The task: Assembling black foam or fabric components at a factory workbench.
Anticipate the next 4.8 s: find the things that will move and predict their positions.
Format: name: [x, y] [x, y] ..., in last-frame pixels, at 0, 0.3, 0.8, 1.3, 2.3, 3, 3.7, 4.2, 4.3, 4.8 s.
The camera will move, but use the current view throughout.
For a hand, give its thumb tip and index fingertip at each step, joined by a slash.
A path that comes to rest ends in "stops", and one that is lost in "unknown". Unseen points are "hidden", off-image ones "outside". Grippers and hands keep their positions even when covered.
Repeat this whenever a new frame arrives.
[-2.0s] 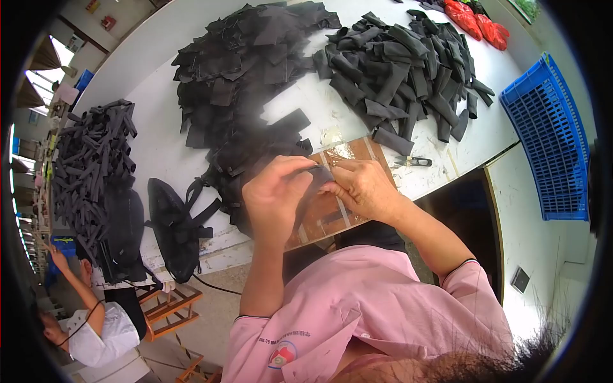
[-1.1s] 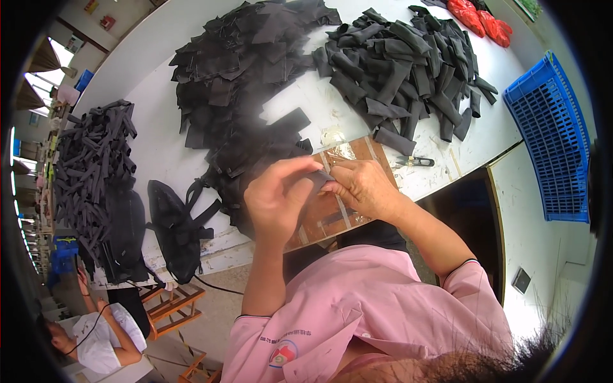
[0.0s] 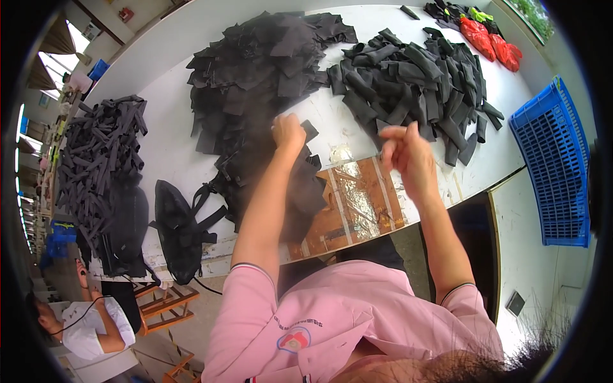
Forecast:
black fabric sleeve: [303, 134] [277, 128] [320, 225] [333, 225] [327, 231] [334, 248] [329, 201] [336, 179] [329, 193] [316, 191]
left hand: [301, 128]/[295, 122] [270, 116]/[264, 110] [303, 228]/[293, 220] [321, 228]/[321, 230] [320, 237]/[317, 219] [324, 246]/[321, 218] [317, 195]/[328, 177] [310, 175]/[320, 161] [310, 186]/[318, 174] [302, 189]/[306, 173]
right hand: [415, 122]/[383, 137] [350, 206]/[349, 214] [328, 231]/[336, 226] [344, 240]/[349, 238] [336, 229]/[333, 223] [341, 223]/[341, 233] [339, 166]/[341, 187] [333, 168]/[336, 184] [330, 179]/[334, 195] [318, 174]/[322, 187]

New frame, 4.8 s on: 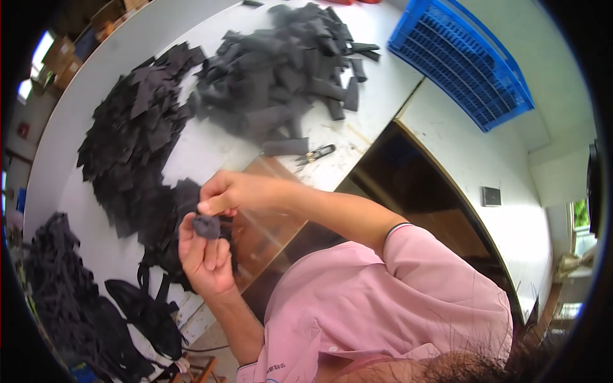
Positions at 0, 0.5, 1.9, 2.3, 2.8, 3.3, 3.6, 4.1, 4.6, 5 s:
black fabric sleeve: [207, 227] [211, 239] [238, 211] [238, 210] [220, 228] [212, 216] [213, 184] [216, 141] stops
black fabric sleeve: hidden hidden hidden hidden hidden hidden hidden [200, 249] [221, 245] [238, 246]
left hand: [196, 232]/[192, 215] [213, 242]/[204, 227] [237, 217]/[233, 211] [231, 214]/[229, 212] [188, 247]/[188, 232] [181, 224]/[181, 217] [187, 209]/[178, 208] [171, 251]/[174, 244] [213, 254]/[218, 244] [230, 255]/[223, 254]
right hand: [200, 210]/[214, 219] [202, 226]/[218, 230] [238, 229]/[246, 223] [240, 228]/[247, 224] [235, 234]/[246, 221] [225, 220]/[242, 215] [242, 153]/[246, 181] [216, 275]/[214, 245] [221, 253]/[220, 245] [238, 248]/[241, 239]

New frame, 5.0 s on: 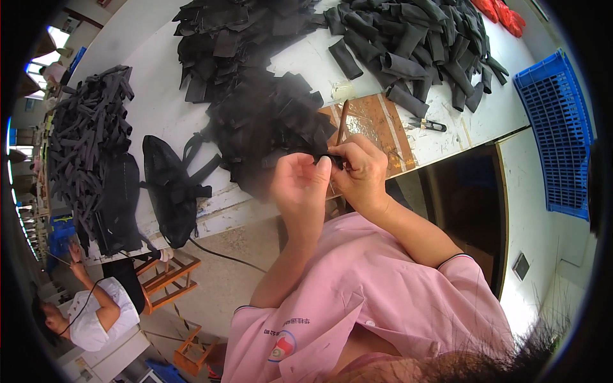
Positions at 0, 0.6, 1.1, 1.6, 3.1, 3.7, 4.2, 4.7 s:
black fabric sleeve: [331, 159] [320, 159] [318, 157] [331, 165] [338, 121] [341, 118] [349, 123] [332, 120]
left hand: [321, 163]/[313, 159] [312, 164]/[308, 161] [305, 165]/[303, 154] [332, 174]/[325, 151] [324, 123]/[324, 102] [358, 124]/[352, 114] [359, 117]/[358, 107] [310, 113]/[313, 98]
right hand: [327, 161]/[337, 155] [328, 164]/[330, 161] [327, 164]/[328, 171] [341, 154]/[339, 161] [345, 104]/[343, 115] [341, 137]/[350, 134] [339, 138]/[346, 135] [338, 139]/[356, 136]

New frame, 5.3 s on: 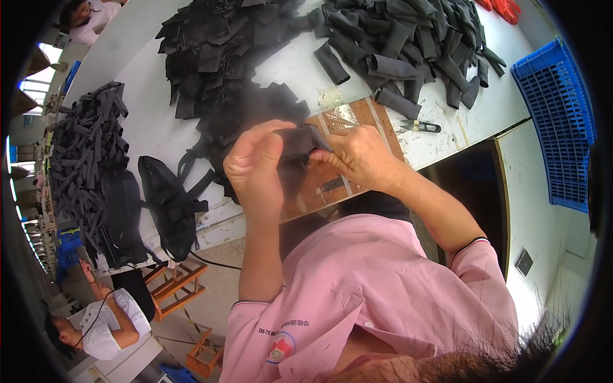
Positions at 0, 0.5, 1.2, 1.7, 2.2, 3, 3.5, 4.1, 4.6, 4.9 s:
black fabric sleeve: hidden hidden [304, 166] [306, 167] [307, 170] [306, 170] [311, 144] [313, 141] [307, 143] [308, 137]
left hand: [274, 137]/[278, 126] [293, 151]/[292, 148] [290, 166]/[285, 159] [302, 175]/[290, 162] [292, 173]/[289, 165] [286, 155]/[281, 145] [288, 140]/[301, 124] [300, 143]/[289, 122] [295, 151]/[294, 142] [323, 146]/[317, 132]
right hand: [313, 157]/[338, 156] [351, 126]/[346, 149] [311, 181]/[317, 165] [318, 171]/[321, 164] [315, 173]/[317, 180] [306, 155]/[315, 151] [317, 126]/[322, 144] [316, 124]/[322, 142] [315, 160]/[329, 147] [319, 159]/[338, 153]

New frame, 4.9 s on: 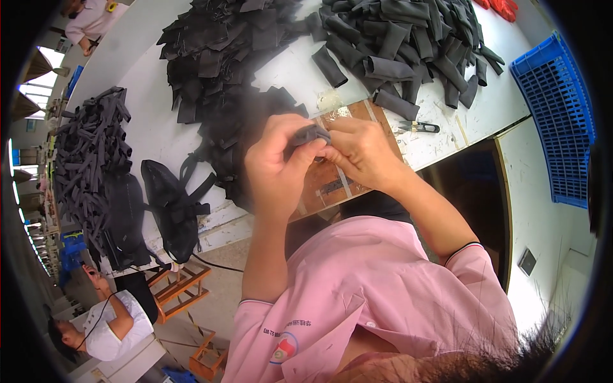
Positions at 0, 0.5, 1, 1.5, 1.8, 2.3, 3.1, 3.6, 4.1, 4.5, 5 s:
black fabric sleeve: [308, 137] [316, 134] [310, 142] [304, 149] [347, 40] hidden hidden hidden hidden hidden hidden
black fabric sleeve: hidden hidden hidden hidden hidden [283, 151] [324, 210] [326, 160] [311, 181] [314, 181] [312, 168]
left hand: [323, 146]/[318, 132] [331, 142]/[325, 137] [280, 146]/[287, 126] [272, 148]/[277, 136] [285, 152]/[283, 138] [284, 151]/[280, 145] [298, 202]/[302, 196] [309, 190]/[306, 184] [305, 193]/[299, 174] [302, 182]/[294, 169] [296, 162]/[295, 151]
right hand: [319, 158]/[338, 153] [323, 155]/[335, 155] [321, 152]/[329, 141] [322, 159]/[343, 155] [358, 52]/[338, 83] [326, 172]/[332, 180] [325, 203]/[325, 194] [314, 197]/[320, 182] [321, 180]/[324, 172] [318, 170]/[323, 181] [319, 153]/[326, 154]

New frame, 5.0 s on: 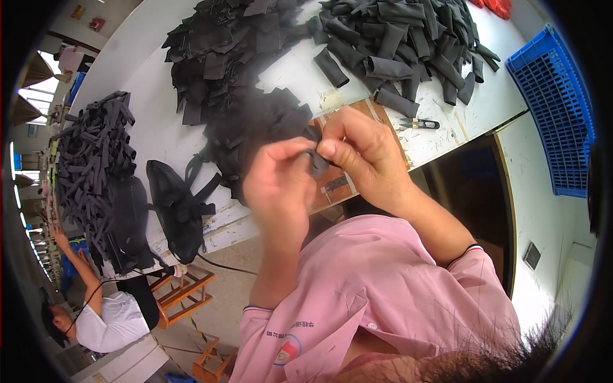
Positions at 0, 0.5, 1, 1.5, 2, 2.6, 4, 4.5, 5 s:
black fabric sleeve: [317, 160] [314, 141] [303, 132] [323, 136] [314, 139] [303, 143] hidden hidden hidden
black fabric sleeve: hidden hidden hidden hidden hidden hidden [274, 169] [334, 214] [318, 191]
left hand: [301, 154]/[300, 144] [300, 138]/[307, 124] [292, 136]/[295, 128] [338, 138]/[335, 130] [294, 139]/[298, 121] [270, 141]/[278, 130] [255, 166]/[251, 163] [300, 196]/[307, 186] [305, 196]/[304, 193]
right hand: [323, 144]/[330, 147] [320, 121]/[328, 142] [321, 155]/[334, 138] [324, 153]/[331, 153] [320, 154]/[337, 148] [318, 156]/[338, 150] [299, 179]/[311, 167] [331, 207]/[330, 201] [331, 191]/[334, 165]

